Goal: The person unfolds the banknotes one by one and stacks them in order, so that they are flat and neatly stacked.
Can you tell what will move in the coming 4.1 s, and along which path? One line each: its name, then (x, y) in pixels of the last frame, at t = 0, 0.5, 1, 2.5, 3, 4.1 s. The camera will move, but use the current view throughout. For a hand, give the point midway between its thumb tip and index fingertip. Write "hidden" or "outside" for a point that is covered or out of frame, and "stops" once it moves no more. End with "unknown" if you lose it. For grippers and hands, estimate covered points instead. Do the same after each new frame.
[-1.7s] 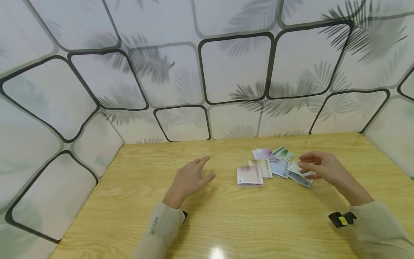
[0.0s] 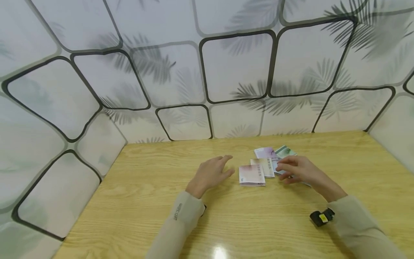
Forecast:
pink 100 banknote: (252, 175) (252, 175) (252, 175) (253, 175) (253, 174) (253, 161)
left hand: (233, 163) (239, 165) (244, 168) (250, 172) (246, 163) (230, 151)
right hand: (277, 165) (274, 167) (270, 170) (267, 172) (266, 172) (270, 165)

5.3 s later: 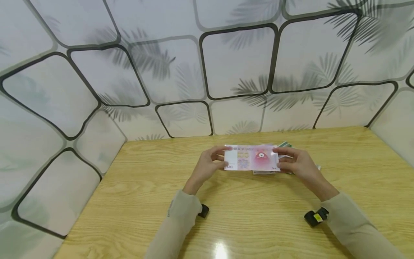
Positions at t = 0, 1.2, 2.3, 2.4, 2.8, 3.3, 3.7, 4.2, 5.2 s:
pink 100 banknote: (252, 158) (243, 168) (244, 177) (244, 179) (241, 182) (236, 188) (234, 190) stops
left hand: (230, 156) (220, 168) (219, 176) (219, 177) (217, 181) (215, 185) (213, 186) (208, 183) (218, 163)
right hand: (275, 157) (268, 165) (267, 174) (266, 175) (263, 178) (258, 183) (256, 184) (259, 182) (283, 164)

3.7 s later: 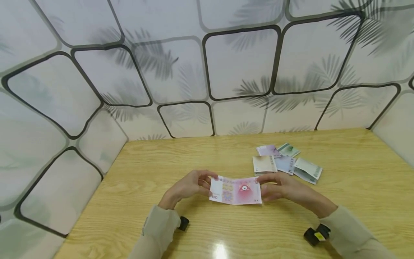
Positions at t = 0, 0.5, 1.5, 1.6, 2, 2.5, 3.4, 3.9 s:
left hand: (215, 186) (210, 184) (220, 163) (222, 163) (230, 163) (236, 160) (249, 163) (259, 162)
right hand: (257, 185) (261, 183) (285, 165) (287, 164) (299, 159) (306, 158) (316, 156) (321, 157)

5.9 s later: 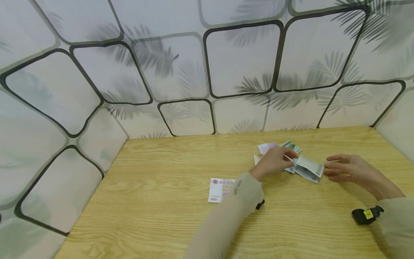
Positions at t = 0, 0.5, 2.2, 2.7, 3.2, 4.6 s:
pale green 50 banknote: (309, 169) (308, 169) (308, 155) (301, 152) (296, 152) (281, 151)
left hand: (295, 161) (302, 164) (281, 142) (275, 144) (269, 145) (256, 145)

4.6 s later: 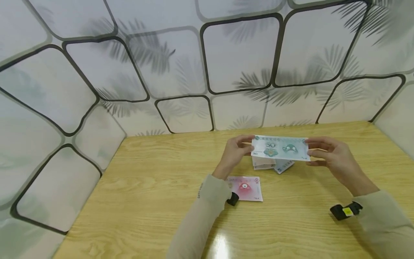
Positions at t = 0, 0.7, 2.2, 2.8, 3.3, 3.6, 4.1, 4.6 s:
pale green 50 banknote: (280, 148) (278, 150) (267, 153) (263, 155) (259, 157) (257, 158) (254, 161) (249, 164)
left hand: (255, 142) (251, 145) (240, 149) (237, 150) (232, 153) (230, 154) (227, 157) (222, 161)
right hand: (305, 145) (303, 149) (291, 151) (288, 153) (283, 155) (281, 157) (278, 159) (273, 163)

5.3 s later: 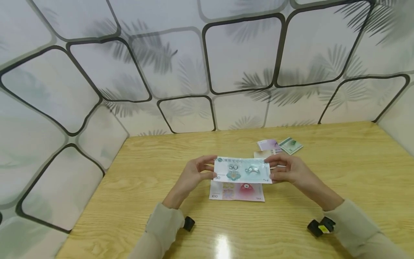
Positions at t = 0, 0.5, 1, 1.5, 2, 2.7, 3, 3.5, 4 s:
pale green 50 banknote: (242, 170) (240, 173) (239, 177) (238, 186) stops
left hand: (217, 166) (216, 170) (216, 173) (218, 179) (214, 176) (225, 160) (230, 157) (235, 154) (241, 152)
right hand: (267, 168) (264, 171) (263, 174) (261, 177) (270, 175) (292, 155) (295, 154) (293, 155) (291, 155)

